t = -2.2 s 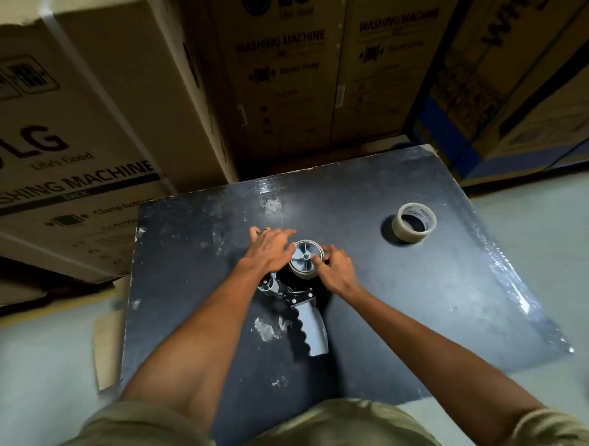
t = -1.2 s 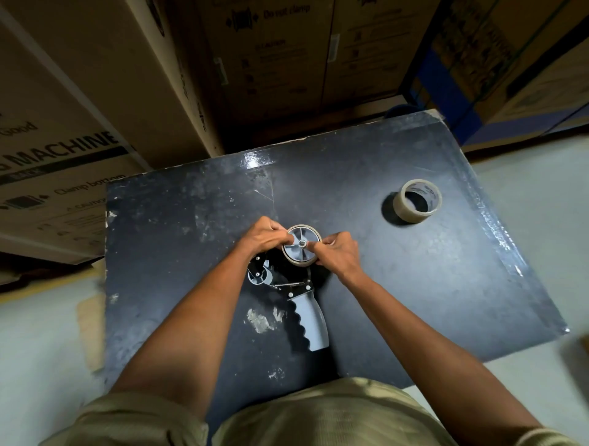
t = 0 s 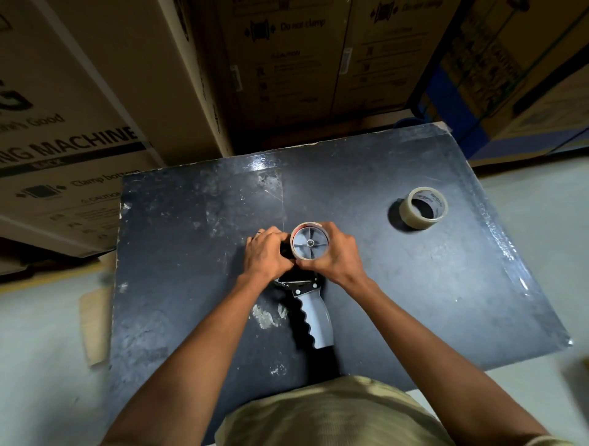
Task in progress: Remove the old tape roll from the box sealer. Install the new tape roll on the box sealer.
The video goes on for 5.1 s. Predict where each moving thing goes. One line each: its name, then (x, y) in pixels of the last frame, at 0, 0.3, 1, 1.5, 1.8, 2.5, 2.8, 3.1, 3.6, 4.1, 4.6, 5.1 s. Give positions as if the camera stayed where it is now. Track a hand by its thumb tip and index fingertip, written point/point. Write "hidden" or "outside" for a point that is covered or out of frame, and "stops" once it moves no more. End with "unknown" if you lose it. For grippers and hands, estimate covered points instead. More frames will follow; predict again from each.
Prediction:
empty tape roll with red inner print: (310, 243) (309, 243) (312, 243) (316, 240) (318, 239) (320, 238) (321, 239) (329, 238) (381, 261) (451, 295) (505, 307) (499, 308)
left hand: (296, 260)/(291, 241) (291, 258)/(291, 247) (290, 260)/(294, 248) (294, 258)/(297, 247) (297, 259)/(297, 248) (294, 258)/(295, 243) (297, 258)/(299, 241) (306, 260)/(304, 235) (302, 260)/(301, 224) (280, 276)/(254, 258) (290, 294)/(271, 278) (292, 295)/(268, 275)
right hand: (297, 261)/(315, 231) (299, 261)/(315, 231) (302, 262)/(315, 230) (305, 259)/(317, 225) (304, 256)/(317, 226) (305, 259)/(324, 222) (308, 258)/(319, 221) (314, 256)/(332, 222) (359, 272)/(386, 243) (423, 297)/(459, 276) (475, 301)/(520, 293) (451, 288)/(507, 277)

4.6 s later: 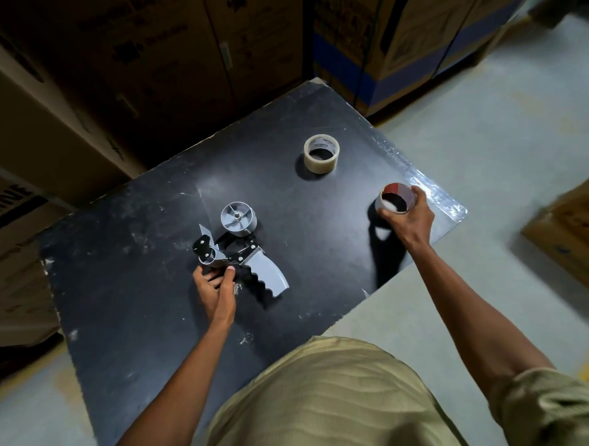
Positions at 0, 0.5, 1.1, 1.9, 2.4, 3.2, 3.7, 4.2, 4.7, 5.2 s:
gray and black handheld tape dispenser: (241, 251) (241, 251) (241, 251) (228, 234) (215, 210) (214, 213) (216, 205) (215, 219) (226, 243) (222, 238)
left hand: (231, 270)/(211, 265) (231, 270)/(207, 263) (229, 271)/(201, 269) (204, 276)/(217, 272) (174, 214)/(205, 228) (193, 218)/(208, 234) (206, 222)/(224, 229) (183, 267)/(211, 265) (187, 280)/(210, 277) (191, 264)/(213, 263)
right hand: (379, 209)/(411, 188) (355, 206)/(393, 179) (257, 255)/(273, 247) (232, 262)/(235, 259) (224, 239)/(228, 241) (224, 240)/(228, 241) (229, 230)/(230, 232) (237, 244)/(242, 247) (246, 266)/(251, 266) (238, 244)/(259, 262)

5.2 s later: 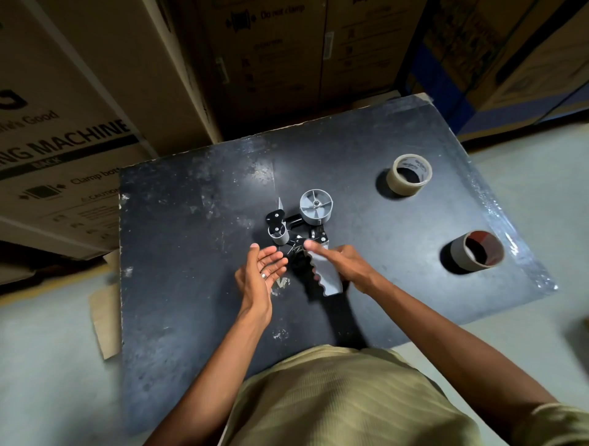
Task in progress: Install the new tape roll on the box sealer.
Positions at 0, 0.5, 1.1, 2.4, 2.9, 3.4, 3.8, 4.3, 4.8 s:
full tan packing tape roll: (409, 175) (410, 170) (334, 199) (316, 210) (316, 214) (313, 216) (314, 217) (318, 221) (314, 222)
left hand: (257, 247)/(277, 252) (284, 227)/(304, 236) (343, 233)/(316, 173) (307, 194)/(307, 192) (306, 196)/(307, 188) (293, 185)/(317, 208) (300, 186)/(310, 209) (305, 195)/(307, 216) (292, 195)/(316, 215)
right hand: (306, 242)/(318, 266) (397, 198)/(401, 188) (339, 189)/(332, 206) (321, 204)/(310, 211) (316, 197)/(313, 213) (315, 225)/(309, 213) (310, 220)/(306, 216) (324, 207)/(311, 223) (314, 228)/(305, 222)

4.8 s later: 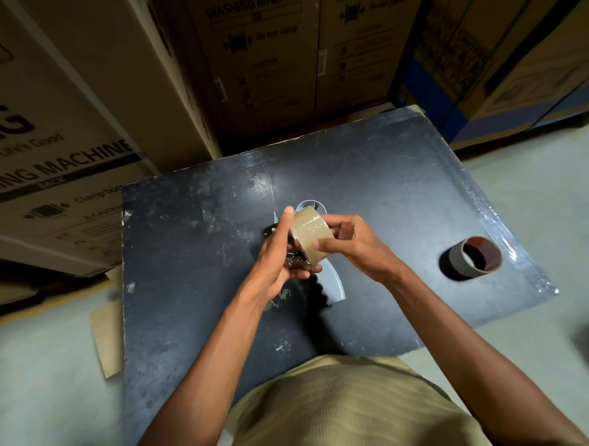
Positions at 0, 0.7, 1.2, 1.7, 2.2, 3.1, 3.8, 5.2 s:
full tan packing tape roll: (311, 234) (325, 235) (317, 236) (307, 231) (316, 213) (310, 207) (311, 210) (309, 213)
left hand: (291, 208)/(315, 226) (298, 212)/(311, 209) (304, 224)/(304, 215) (292, 219)/(291, 211) (290, 211)/(291, 208) (269, 230)/(271, 198) (314, 226)/(298, 191) (309, 231)/(296, 198)
right hand: (312, 239)/(304, 233) (314, 212)/(320, 234) (321, 246)/(311, 238) (308, 250)/(315, 198) (318, 231)/(318, 187) (321, 224)/(301, 183) (320, 229)/(309, 187) (317, 234)/(308, 195)

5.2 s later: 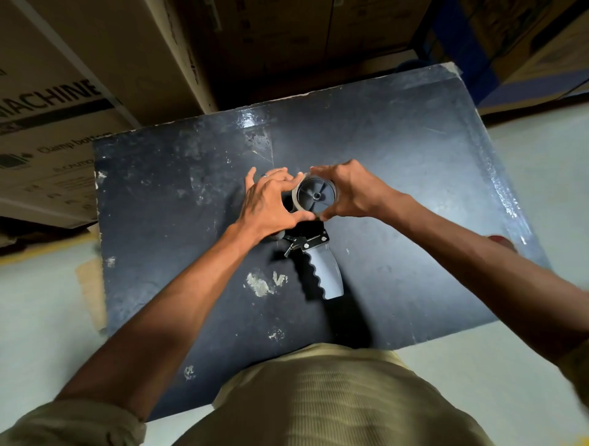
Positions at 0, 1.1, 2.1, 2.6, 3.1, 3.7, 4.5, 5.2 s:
gray and black handheld tape dispenser: (309, 236) (309, 236) (309, 236) (308, 235) (305, 235) (301, 233) (303, 234) (293, 238)
full tan packing tape roll: (315, 195) (317, 196) (316, 199) (314, 200) (307, 200) (305, 200) stops
left hand: (314, 217)/(300, 175) (314, 217)/(302, 177) (297, 220)/(288, 213) (292, 218)/(287, 221) (285, 231)/(279, 231) (271, 250)/(268, 256) (255, 259)/(254, 263) (244, 256)/(245, 259)
right hand: (322, 221)/(316, 172) (322, 222)/(320, 170) (331, 238)/(337, 230) (310, 262)/(320, 247) (311, 256)/(313, 261) (311, 255)/(312, 261) (314, 252)/(318, 254) (281, 257)/(284, 247)

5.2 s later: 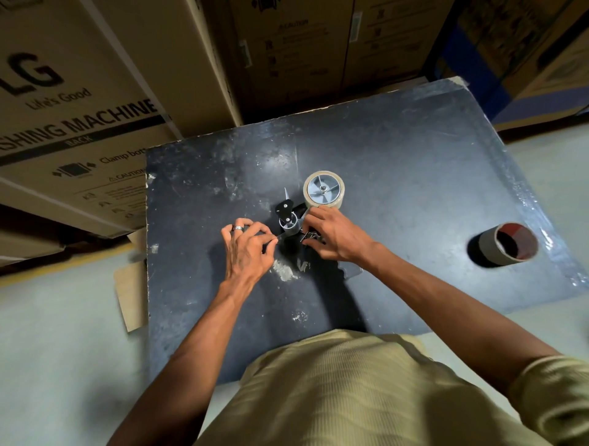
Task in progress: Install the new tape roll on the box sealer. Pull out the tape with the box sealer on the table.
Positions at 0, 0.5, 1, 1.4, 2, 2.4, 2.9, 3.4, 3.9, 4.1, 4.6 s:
gray and black handheld tape dispenser: (317, 225) (317, 228) (318, 225) (325, 230) (352, 221) (339, 230) (339, 232) (345, 252) (352, 279) (355, 291) (360, 307)
full tan packing tape roll: (324, 190) (323, 192) (324, 192) (333, 197) (372, 197) (339, 199) (337, 199) (344, 220) (352, 246) (355, 256) (360, 273)
left hand: (272, 242)/(272, 245) (269, 239)/(269, 241) (270, 225)/(273, 219) (278, 221)/(280, 216) (274, 236)/(275, 223) (282, 268)/(281, 248) (279, 299)/(277, 271) (286, 305)/(278, 274) (301, 329)/(297, 298) (308, 341)/(305, 309) (307, 346)/(306, 314)
right hand: (306, 241)/(308, 232) (307, 241)/(316, 217) (318, 252)/(332, 241) (319, 254)/(315, 257) (339, 242)/(341, 241) (336, 255)/(339, 270) (332, 260)/(340, 266) (338, 282)/(347, 289) (348, 311)/(355, 319) (349, 321)/(356, 331) (355, 340)/(362, 356)

